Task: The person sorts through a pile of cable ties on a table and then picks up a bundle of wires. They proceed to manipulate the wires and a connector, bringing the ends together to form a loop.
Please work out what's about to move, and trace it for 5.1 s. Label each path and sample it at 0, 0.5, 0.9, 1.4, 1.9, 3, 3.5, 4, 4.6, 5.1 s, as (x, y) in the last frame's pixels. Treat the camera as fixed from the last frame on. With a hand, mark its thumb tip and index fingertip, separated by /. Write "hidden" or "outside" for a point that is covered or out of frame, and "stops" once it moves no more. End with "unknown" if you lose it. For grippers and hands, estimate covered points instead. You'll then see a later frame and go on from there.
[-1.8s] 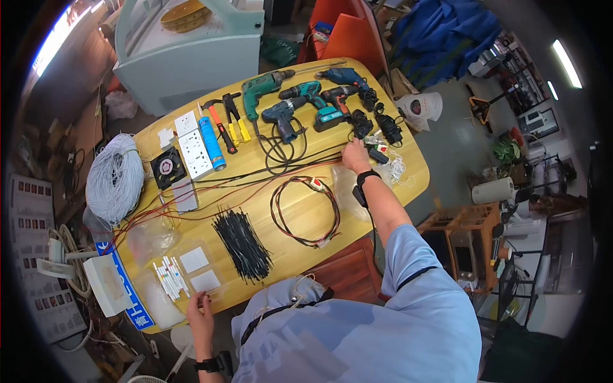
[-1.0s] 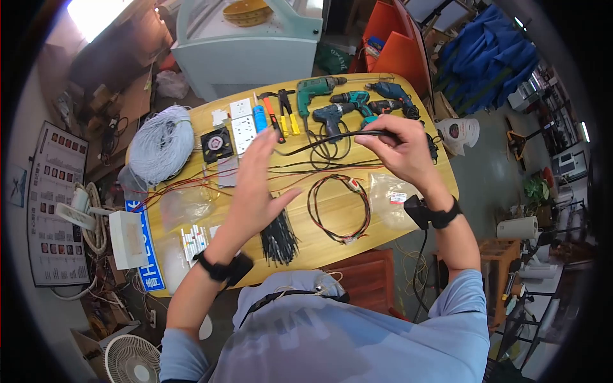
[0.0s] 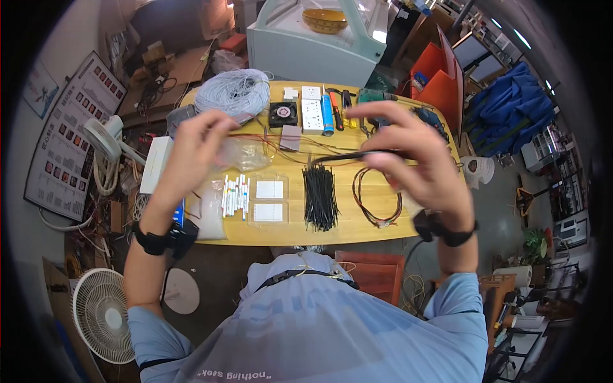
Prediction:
red and black cable with white connector: (330, 158) (273, 152) (283, 158) (253, 166) (259, 166) (262, 161) (256, 167) (252, 152) (248, 159) (243, 152)
left hand: (230, 122)/(235, 131) (271, 171)/(280, 125) (255, 171)/(259, 152) (241, 151)/(232, 150) (246, 144)/(241, 146) (258, 176)/(252, 176) (241, 169)/(238, 169) (209, 176)/(206, 181) (197, 181)/(194, 183) (174, 168)/(176, 176)
right hand: (370, 159)/(366, 152) (292, 133)/(304, 154) (299, 153)/(294, 146) (281, 155)/(263, 160) (270, 187)/(262, 149) (290, 156)/(288, 163) (267, 192)/(260, 162) (302, 137)/(298, 161) (301, 153)/(305, 145) (292, 163)/(281, 168)

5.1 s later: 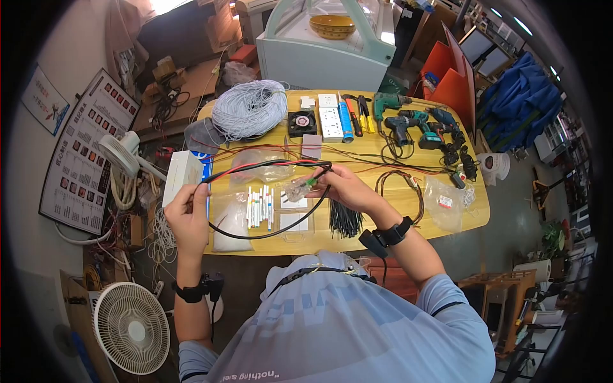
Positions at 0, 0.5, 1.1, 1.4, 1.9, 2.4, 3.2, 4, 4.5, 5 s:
red and black cable with white connector: (268, 164) (272, 155) (282, 175) (315, 153) (293, 151) (299, 154) (287, 151) (290, 164) (285, 187) (285, 180)
left hand: (204, 184)/(206, 191) (200, 178)/(205, 190) (277, 184)/(268, 178) (229, 188)/(227, 188) (219, 167)/(234, 169) (268, 185)/(278, 165) (228, 165)/(229, 162) (255, 170)/(239, 164) (268, 183)/(246, 139) (261, 177)/(254, 154)
right hand: (320, 173)/(310, 178) (342, 174)/(327, 173) (299, 177)/(297, 181) (352, 142)/(348, 149) (334, 144)/(327, 155) (346, 143)/(339, 165) (319, 157)/(317, 167) (334, 169)/(323, 185) (311, 193)/(296, 182) (310, 184)/(304, 185)

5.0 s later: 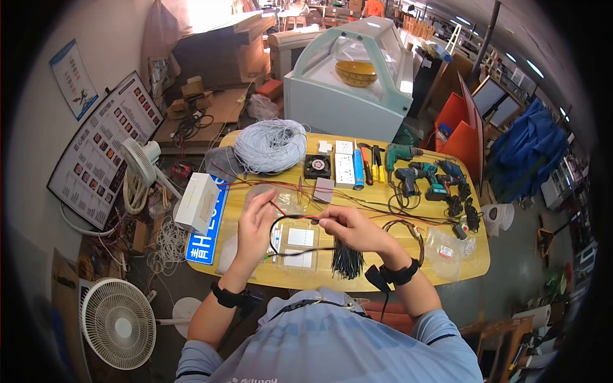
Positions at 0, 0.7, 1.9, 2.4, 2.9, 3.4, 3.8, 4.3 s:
red and black cable with white connector: (299, 217) (320, 205) (320, 211) (305, 217) (299, 215) (286, 226) (298, 219) (301, 234)
left hand: (277, 211)/(274, 190) (294, 242)/(296, 240) (257, 233)/(247, 208) (276, 217)/(282, 219) (274, 218)/(286, 220) (289, 233)/(293, 222) (279, 241)/(293, 231) (282, 242)/(282, 234)
right hand: (321, 223)/(315, 223) (348, 194)/(339, 195) (328, 216)/(323, 230) (318, 226)/(326, 228) (312, 221)/(302, 211) (305, 224)/(304, 221) (325, 201)/(334, 221) (328, 231)/(325, 236)

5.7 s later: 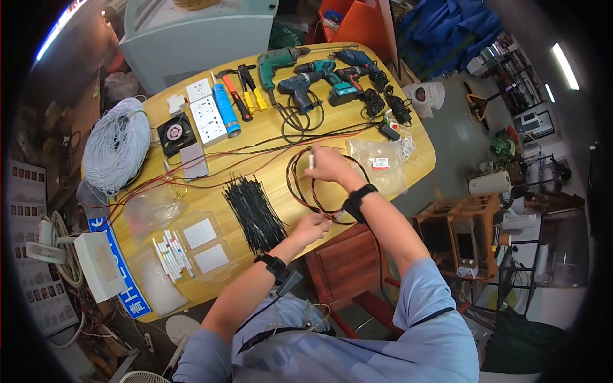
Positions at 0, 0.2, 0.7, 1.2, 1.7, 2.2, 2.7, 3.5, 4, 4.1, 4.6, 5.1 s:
red and black cable with white connector: (261, 149) (261, 149) (261, 149) (261, 149) (261, 149) (264, 151) (302, 94) hidden (63, 80) (37, 153) (96, 234) (195, 321)
left hand: (329, 220)/(327, 220) (306, 236)/(307, 233) (227, 262)/(232, 263) (209, 260)/(215, 262) (188, 254)/(194, 256) (182, 248)/(187, 250) (176, 253)/(181, 254) (116, 255)/(70, 207) unknown
right hand: (306, 170)/(316, 152) (303, 184)/(302, 168) (292, 190)/(287, 181) (278, 168)/(279, 155) (284, 144)/(284, 140) (291, 144)/(291, 139) (339, 83)/(342, 76) unknown

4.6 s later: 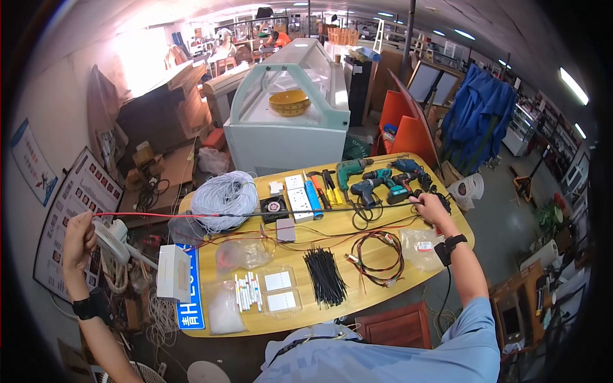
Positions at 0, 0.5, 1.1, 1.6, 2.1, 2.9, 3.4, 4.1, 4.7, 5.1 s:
red and black cable with white connector: (259, 214) (301, 264) (254, 256) (260, 259) (273, 269) (263, 269) (259, 274) (253, 273) (251, 276) (245, 275)
left hand: (87, 209)/(85, 227) (183, 215)/(191, 220) (250, 279)/(237, 260) (259, 272)/(248, 243) (255, 277)/(260, 262) (244, 271)/(240, 268) (246, 286)/(246, 281) (234, 292)/(229, 286) (230, 286)/(226, 278) (237, 283)/(233, 272)
right hand: (411, 199)/(418, 203) (347, 239)/(349, 232) (278, 247)/(287, 250) (279, 251)/(290, 256) (283, 266)/(289, 269) (270, 280)/(266, 277) (277, 288)/(267, 280) (284, 246)/(295, 256) (285, 293)/(281, 278) (252, 281)/(252, 276)

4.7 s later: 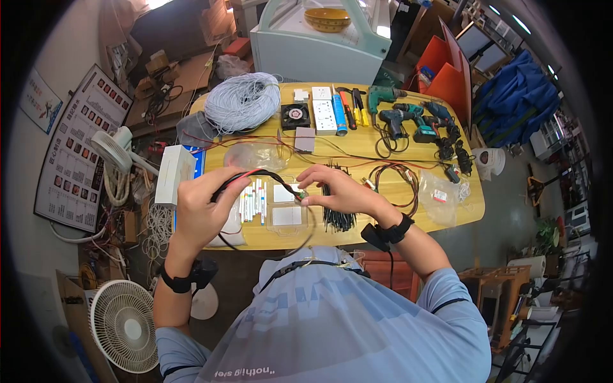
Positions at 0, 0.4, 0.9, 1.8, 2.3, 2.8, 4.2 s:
red and black cable with white connector: (270, 175) (264, 171) (291, 139) (269, 131) (283, 144) (289, 154) (276, 143)
left hand: (244, 182)/(241, 171) (253, 178)/(250, 164) (201, 192)/(197, 193) (259, 193)/(277, 172) (249, 180)/(282, 155) (269, 198)/(278, 171) (250, 167)/(249, 162)
right hand: (304, 203)/(301, 184) (275, 178)/(273, 172) (332, 132)/(330, 140) (324, 118)/(314, 142) (335, 127)/(319, 141) (314, 147)/(323, 158) (295, 143)/(292, 155)

